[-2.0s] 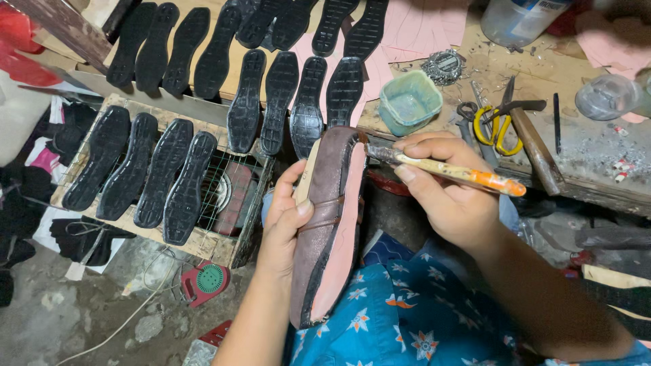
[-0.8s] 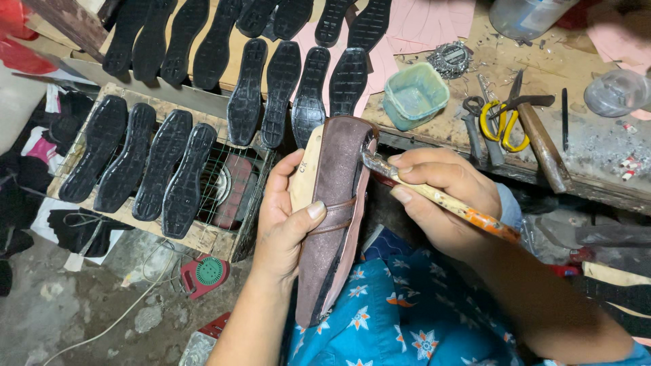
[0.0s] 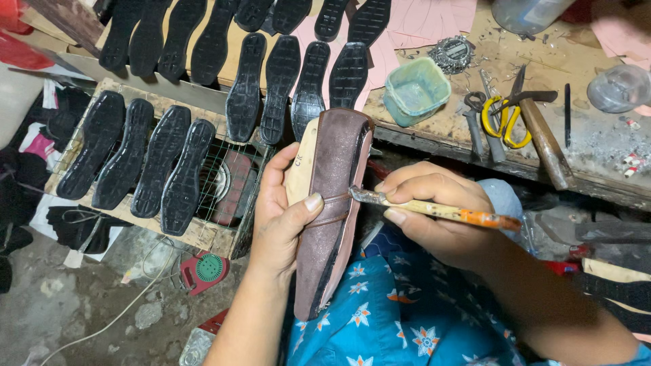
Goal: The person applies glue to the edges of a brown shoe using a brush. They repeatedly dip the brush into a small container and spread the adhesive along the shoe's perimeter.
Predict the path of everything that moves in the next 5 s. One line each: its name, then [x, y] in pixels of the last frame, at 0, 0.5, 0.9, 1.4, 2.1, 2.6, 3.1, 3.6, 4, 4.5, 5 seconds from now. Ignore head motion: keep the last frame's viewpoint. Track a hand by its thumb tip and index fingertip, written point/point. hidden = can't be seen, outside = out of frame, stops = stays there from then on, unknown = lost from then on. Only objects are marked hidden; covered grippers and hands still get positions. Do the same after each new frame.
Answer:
brown shoe on a wooden last: [330, 209] [332, 205] [335, 186] [346, 184] [350, 187] [346, 187] stops
glue brush with orange-tipped handle: [435, 209] [429, 183] [419, 174] [431, 261] [437, 248] [443, 258] [446, 254] [440, 249] [434, 257] [433, 241] [432, 251]
left hand: [318, 198]/[303, 146] [304, 174]/[327, 157] [292, 152]/[338, 131] [322, 154]/[354, 137] [327, 158]/[347, 141] [325, 156]/[334, 152] [322, 158]/[327, 154] stops
right hand: [398, 217]/[399, 201] [389, 188]/[393, 173] [381, 190]/[380, 174] [396, 268]/[387, 255] [400, 250]/[401, 234] [401, 253]/[406, 241] [403, 249]/[407, 237] [397, 245]/[401, 229] [392, 252]/[397, 237] [396, 238]/[400, 223] [392, 248]/[397, 232]

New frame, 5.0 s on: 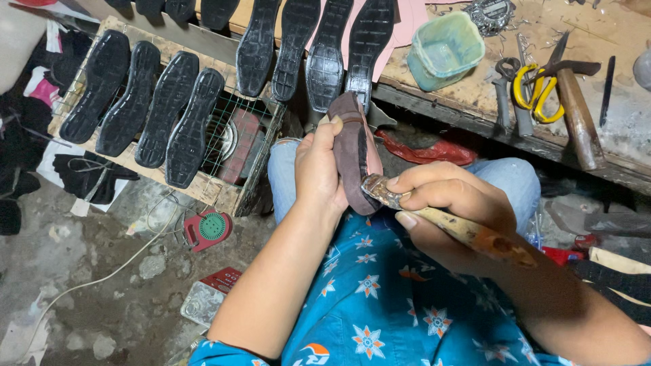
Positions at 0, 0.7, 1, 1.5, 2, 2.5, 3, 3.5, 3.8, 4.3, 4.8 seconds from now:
brown shoe on a wooden last: [355, 154] [356, 155] [355, 155] [353, 153] [353, 154] [353, 179] [386, 157] [382, 158] stops
glue brush with orange-tipped handle: [446, 221] [442, 224] [452, 224] [440, 206] [445, 213] [460, 204] [502, 158] [516, 179] [497, 187] [485, 196] [477, 203]
left hand: [335, 120]/[342, 119] [339, 124]/[354, 116] [335, 124]/[358, 114] [337, 117]/[364, 110] [338, 114]/[365, 110] [337, 129]/[380, 147] [391, 207]/[389, 139] [396, 211]/[391, 133] [397, 209]/[389, 125] [397, 207]/[394, 132] [391, 203]/[388, 142]
right hand: [403, 216]/[411, 199] [401, 219]/[406, 207] [408, 219]/[414, 207] [405, 209]/[406, 198] [415, 214]/[409, 207] [418, 209]/[419, 192] [448, 160]/[456, 147] [461, 170]/[473, 153] [443, 180]/[457, 157] [437, 188]/[446, 165] [431, 194]/[436, 178]

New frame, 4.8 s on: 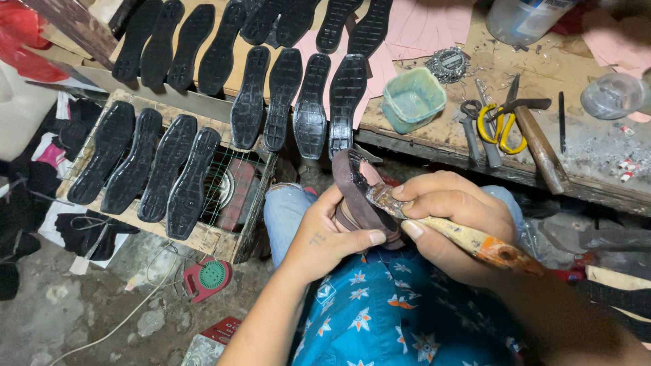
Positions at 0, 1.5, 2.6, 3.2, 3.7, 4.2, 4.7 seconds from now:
brown shoe on a wooden last: [364, 199] [331, 210] [354, 204] [344, 191] [331, 164] [274, 131] [268, 144]
glue brush with orange-tipped handle: [454, 233] [545, 170] [439, 218] [447, 223] [483, 165] [505, 173] [519, 126]
left hand: [380, 238]/[371, 182] [270, 194]/[319, 176] [325, 164]/[356, 169] [303, 147]/[339, 145] [283, 135]/[335, 134] [214, 98]/[271, 80] [216, 121]/[264, 100]
right hand: [412, 228]/[414, 213] [547, 178]/[529, 169] [400, 220]/[400, 203] [402, 240]/[405, 222] [454, 174]/[467, 155] [503, 174]/[501, 174] [493, 125]/[513, 98]

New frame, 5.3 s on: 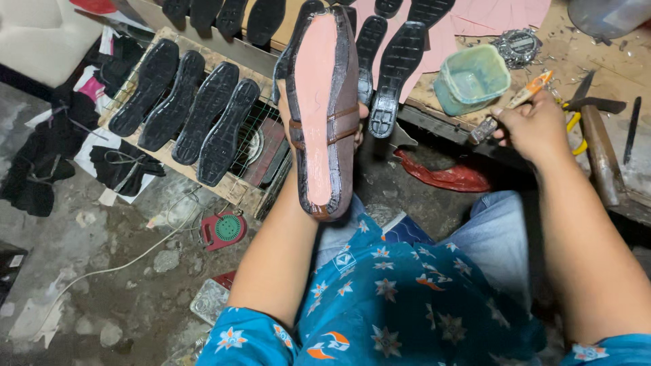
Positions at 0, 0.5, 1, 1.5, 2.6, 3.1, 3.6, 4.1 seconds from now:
brown shoe on a wooden last: [322, 114] [328, 122] [341, 122] [379, 114] hidden hidden hidden hidden
glue brush with orange-tipped handle: [512, 107] [501, 108] [496, 116] stops
left hand: [286, 73]/[344, 61] [284, 88]/[334, 76] [287, 94]/[332, 79] [317, 96]/[346, 68] [378, 170]/[367, 151] [378, 168]/[368, 152] [384, 168]/[376, 151] [381, 172]/[374, 158]
right hand: [480, 95]/[496, 83] [478, 97]/[518, 73] [439, 163]/[442, 123] [413, 174]/[421, 128] unknown

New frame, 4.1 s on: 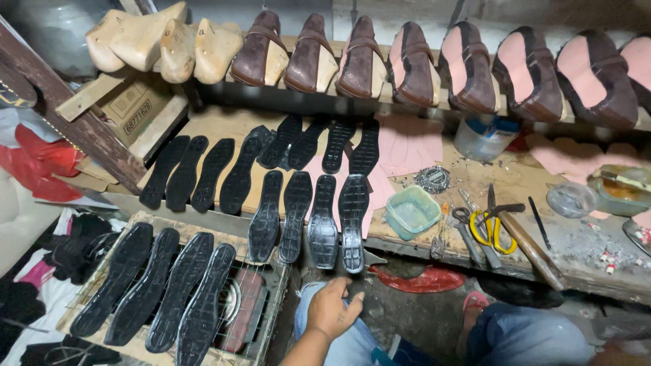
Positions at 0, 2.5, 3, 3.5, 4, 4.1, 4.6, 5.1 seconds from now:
brown shoe on a wooden last: hidden hidden hidden hidden [363, 337] [355, 339] [347, 349] [337, 345]
glue brush with orange-tipped handle: [440, 232] [440, 232] [440, 232] [440, 232] [440, 232] [440, 232] [453, 207] [464, 182]
left hand: [362, 296]/[351, 282] [378, 207]/[373, 190] [332, 305]/[326, 299] [326, 291]/[327, 285] [325, 311]/[385, 319] [320, 319]/[376, 319] [306, 335]/[359, 322] [298, 327]/[352, 317]
right hand: [464, 298]/[456, 281] [414, 181]/[417, 149] [431, 23]/outside unknown

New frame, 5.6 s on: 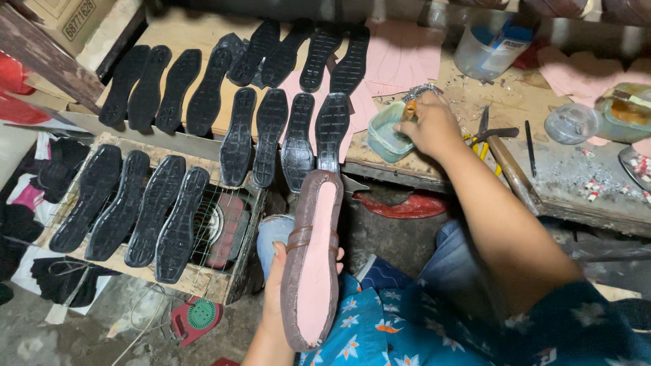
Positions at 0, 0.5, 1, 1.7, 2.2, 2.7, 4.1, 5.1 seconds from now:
brown shoe on a wooden last: [311, 260] [314, 254] [326, 242] [338, 245] stops
glue brush with orange-tipped handle: [409, 112] [439, 105] [447, 150] [453, 209] [462, 210] [451, 222] [444, 234] [438, 240]
left hand: [274, 244]/[326, 233] [270, 243]/[326, 225] [300, 237]/[313, 200] [317, 246]/[320, 202] [331, 256]/[312, 203] [332, 256]/[310, 204] [332, 255]/[311, 204] [333, 250]/[310, 202]
right hand: [391, 125]/[401, 115] [422, 109]/[425, 109] [442, 139]/[430, 141] [411, 209]/[417, 193] [419, 213]/[426, 196] [412, 226]/[416, 209] [413, 240]/[414, 224] [412, 251]/[415, 234]

